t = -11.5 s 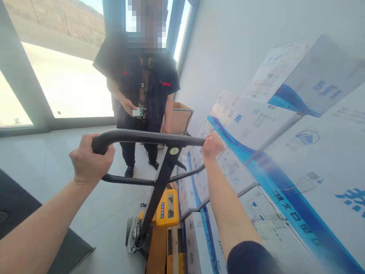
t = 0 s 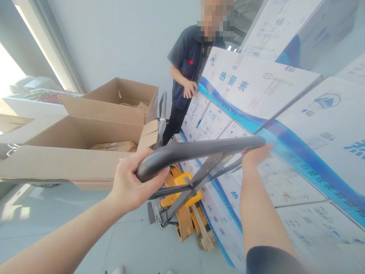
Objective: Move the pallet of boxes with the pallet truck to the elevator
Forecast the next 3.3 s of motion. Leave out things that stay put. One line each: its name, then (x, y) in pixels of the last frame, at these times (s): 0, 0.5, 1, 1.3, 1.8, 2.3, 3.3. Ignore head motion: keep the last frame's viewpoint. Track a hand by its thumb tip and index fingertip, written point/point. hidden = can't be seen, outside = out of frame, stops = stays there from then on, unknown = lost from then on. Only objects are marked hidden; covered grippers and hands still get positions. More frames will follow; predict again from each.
yellow pallet truck with black handle: (188, 190) (139, 197) (164, 210) (197, 209) (208, 231) (214, 227) (182, 169)
pallet of white and blue boxes: (262, 145) (186, 95) (271, 119) (324, 168) (353, 193) outside (257, 122)
left hand: (165, 171)/(159, 167) (155, 170)/(146, 166) (155, 169)/(150, 170) (166, 196)/(152, 197) (176, 222)/(162, 218) (174, 215)/(162, 215) (189, 114)/(185, 116)

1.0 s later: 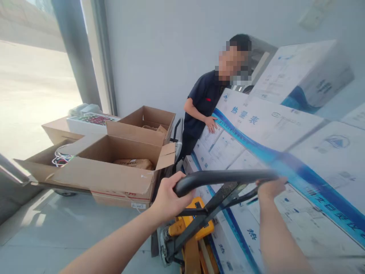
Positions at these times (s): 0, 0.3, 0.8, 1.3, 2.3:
yellow pallet truck with black handle: (200, 221) (219, 231) (230, 253) (235, 250) (204, 192)
pallet of white and blue boxes: (274, 164) (328, 206) (357, 231) outside (267, 159)
left hand: (192, 188)/(187, 189) (201, 209)/(190, 209) (210, 230)/(198, 226) (208, 225)/(199, 224) (208, 143)/(205, 145)

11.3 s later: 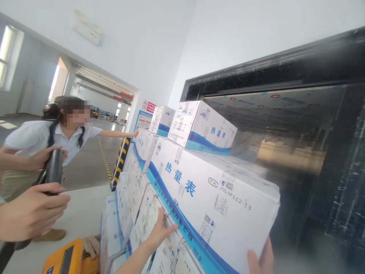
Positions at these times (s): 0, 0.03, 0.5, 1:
yellow pallet truck with black handle: (54, 255) (54, 258) (49, 262) outside
pallet of white and blue boxes: (174, 198) (174, 199) (177, 199) (166, 196)
left hand: (175, 223)/(160, 208) (176, 224)/(160, 208) (177, 233)/(160, 209) (170, 237)/(158, 207)
right hand: (251, 243)/(266, 237) (251, 243)/(266, 237) (248, 241)/(263, 234) (246, 239)/(255, 234)

